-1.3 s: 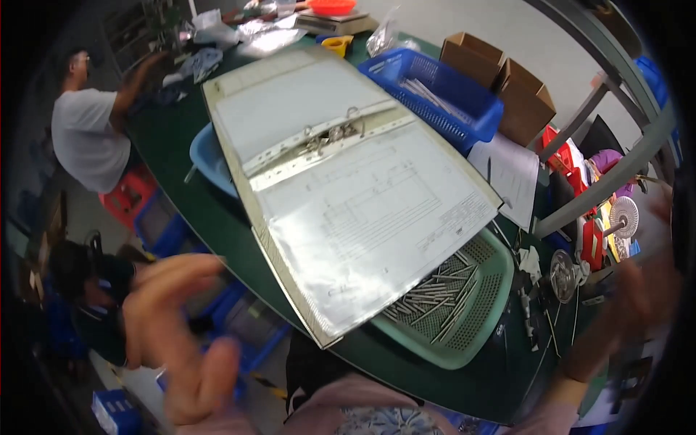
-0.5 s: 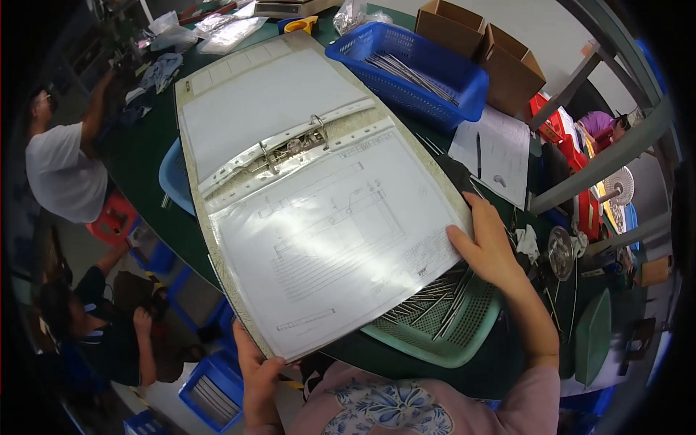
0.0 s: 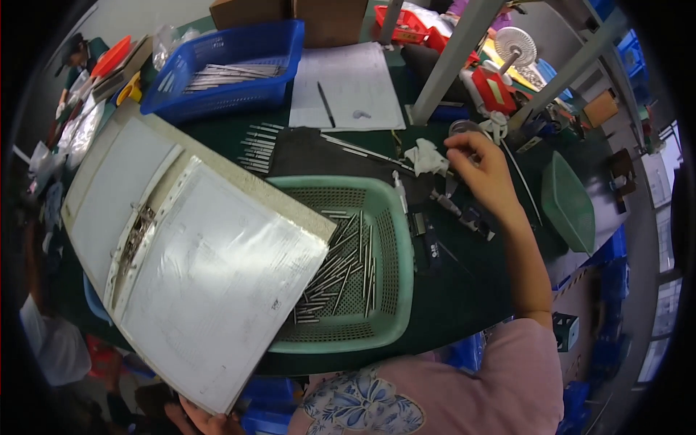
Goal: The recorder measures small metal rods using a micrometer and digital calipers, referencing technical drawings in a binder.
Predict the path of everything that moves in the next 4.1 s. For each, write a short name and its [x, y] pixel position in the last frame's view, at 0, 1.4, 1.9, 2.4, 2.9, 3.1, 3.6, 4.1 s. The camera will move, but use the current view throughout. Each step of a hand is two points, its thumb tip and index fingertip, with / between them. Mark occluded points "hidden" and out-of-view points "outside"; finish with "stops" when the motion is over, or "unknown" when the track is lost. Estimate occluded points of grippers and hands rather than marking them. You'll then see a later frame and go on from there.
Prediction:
open ring binder with technical drawings: [141, 231] [123, 248] stops
small machined metal rod: hidden hidden [319, 301] [209, 318] [209, 343] [211, 342] [208, 337] [210, 335]
left hand: [216, 409]/[180, 379] [220, 366]/[218, 359] [223, 358]/[219, 355] [199, 357]/[187, 349] [208, 360]/[196, 360] [210, 366]/[196, 365] [205, 361]/[193, 359] [209, 365]/[197, 364]
right hand: [444, 156]/[445, 143] [357, 252]/[355, 246] [335, 291]/[334, 286] [229, 308]/[219, 305] [229, 323]/[222, 323] [231, 315]/[214, 314] stops

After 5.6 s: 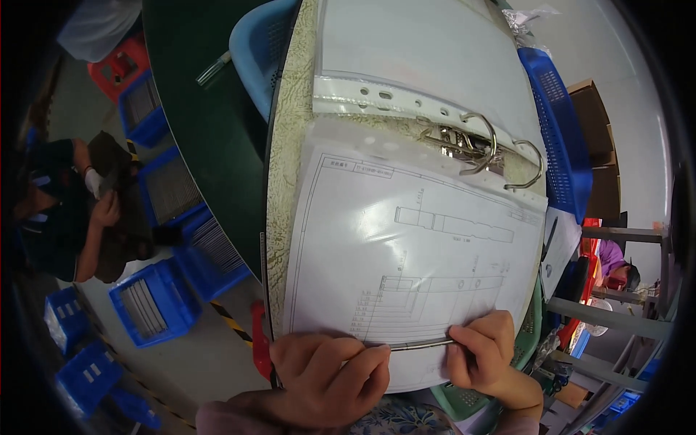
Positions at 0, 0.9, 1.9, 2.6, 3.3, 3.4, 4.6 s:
small machined metal rod: [420, 346] [410, 344] [415, 328] [420, 328] [398, 339] [398, 339] [402, 345]
left hand: [370, 358]/[381, 355] [375, 321]/[407, 239] [354, 298]/[406, 215] [367, 290]/[404, 220] [340, 315]/[385, 227] [340, 318]/[385, 229] [348, 344]/[362, 341]
right hand: [455, 343]/[457, 331] [445, 344]/[448, 332] [450, 331]/[452, 320] [459, 328]/[458, 318] [440, 340]/[441, 325] stops

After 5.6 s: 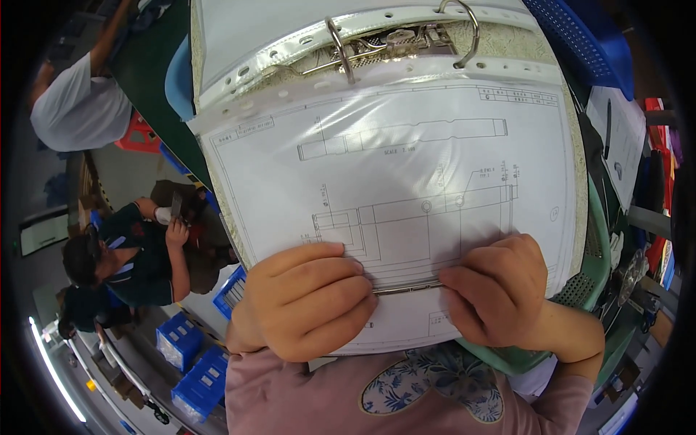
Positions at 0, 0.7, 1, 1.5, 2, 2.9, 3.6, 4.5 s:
small machined metal rod: [407, 288] [408, 286] [409, 287] [414, 286] [416, 284] [412, 285] [411, 284] [431, 298]
right hand: [465, 283]/[455, 271] [465, 285]/[457, 270] [461, 297]/[453, 283] [454, 314]/[422, 298] [466, 310]/[446, 292] [469, 303]/[463, 291] [468, 286]/[466, 265] [486, 291]/[490, 286]

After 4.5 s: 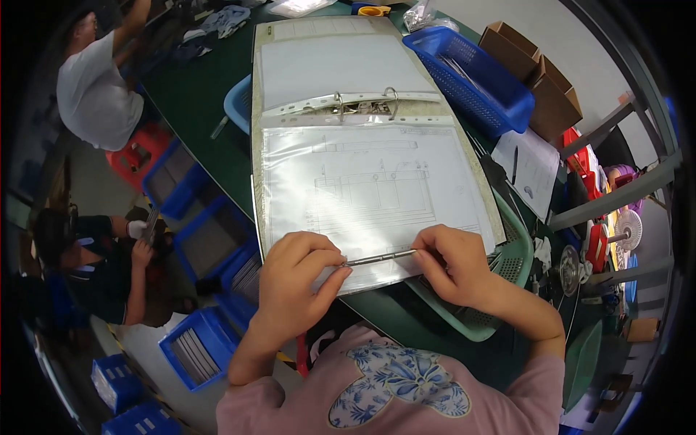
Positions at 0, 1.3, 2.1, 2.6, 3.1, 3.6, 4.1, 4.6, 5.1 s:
small machined metal rod: [380, 258] [372, 273] [371, 277] [373, 275] [368, 270] [430, 240] [423, 256] [369, 235] [393, 241]
gray and black digital micrometer: hidden [540, 308] [540, 308] [540, 308] [540, 308] [540, 308] [540, 308] [527, 303] [540, 320]
left hand: [337, 270]/[337, 261] [340, 280]/[335, 275] [339, 283]/[334, 278] [342, 280]/[336, 276] [340, 277]/[335, 273] [418, 271]/[410, 244] [405, 253]/[405, 241] [377, 232]/[377, 225] [405, 245]/[401, 237]
right hand: [420, 253]/[421, 247] [406, 271]/[407, 263] [404, 274]/[407, 269] [405, 273]/[407, 267] [402, 270]/[403, 264] [450, 248]/[450, 245] [456, 280]/[462, 271] [540, 314]/[545, 311] [540, 334]/[548, 323]

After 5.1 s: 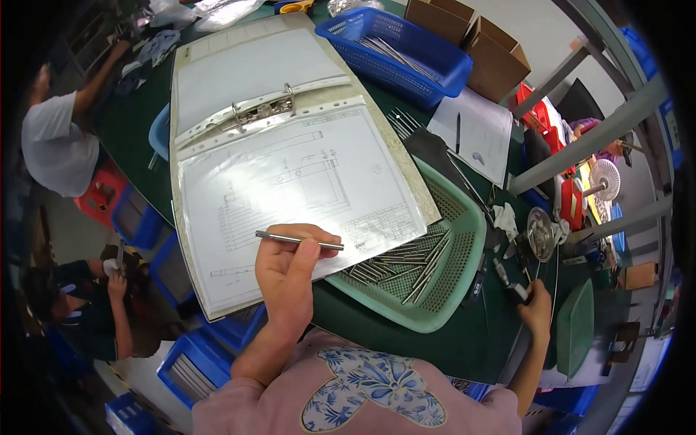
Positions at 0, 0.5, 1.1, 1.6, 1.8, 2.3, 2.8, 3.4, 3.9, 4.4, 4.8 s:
small machined metal rod: [299, 240] [306, 237] [369, 251] [374, 255] [374, 258] [376, 261] [376, 262] stops
gray and black digital micrometer: [520, 291] [515, 281] [481, 238] [456, 233] [455, 235] [448, 236] stops
left hand: [311, 243]/[308, 235] [320, 239]/[319, 232] [383, 256]/[377, 245] [390, 260]/[381, 249] [391, 264]/[380, 252] [393, 269]/[382, 256] [393, 271]/[381, 257] [392, 274]/[381, 261] [387, 272]/[374, 259] [390, 274]/[375, 258] [392, 277]/[377, 258]
right hand: [523, 305]/[530, 293] [521, 284]/[521, 284] [515, 194]/[466, 213] [497, 180]/[443, 210] [496, 180]/[440, 212] [479, 180]/[433, 213] [482, 182]/[431, 212] [485, 182]/[431, 215] [484, 180]/[424, 216] [482, 182]/[423, 213] [489, 183]/[426, 216]

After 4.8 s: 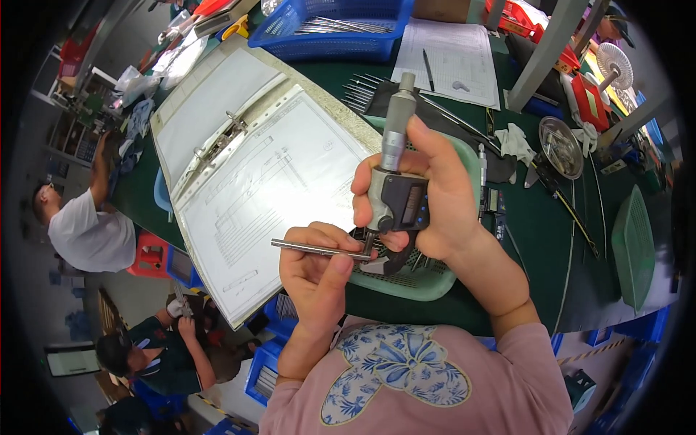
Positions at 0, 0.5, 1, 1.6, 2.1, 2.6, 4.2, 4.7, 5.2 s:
small machined metal rod: [321, 250] [330, 245] [333, 242] [325, 244] [320, 246] [316, 247] [316, 230] [335, 222] [330, 217]
gray and black digital micrometer: [397, 197] [403, 194] [400, 192] [398, 193] [393, 196] [391, 199] [395, 193] [401, 183] [394, 185]
left hand: [347, 257]/[329, 242] [354, 254]/[340, 240] [357, 251]/[344, 236] [348, 252]/[335, 236] [343, 251]/[329, 238] [336, 253]/[322, 239] [309, 240]/[311, 221] [340, 230]/[332, 214] [335, 225]/[329, 214]
right hand: [420, 115]/[357, 183] [427, 120]/[366, 185] [425, 118]/[368, 182] [418, 126]/[364, 176] [414, 123]/[356, 183] [403, 128]/[352, 187] [365, 226]/[364, 199] [374, 209]/[377, 179] [372, 211]/[373, 181]

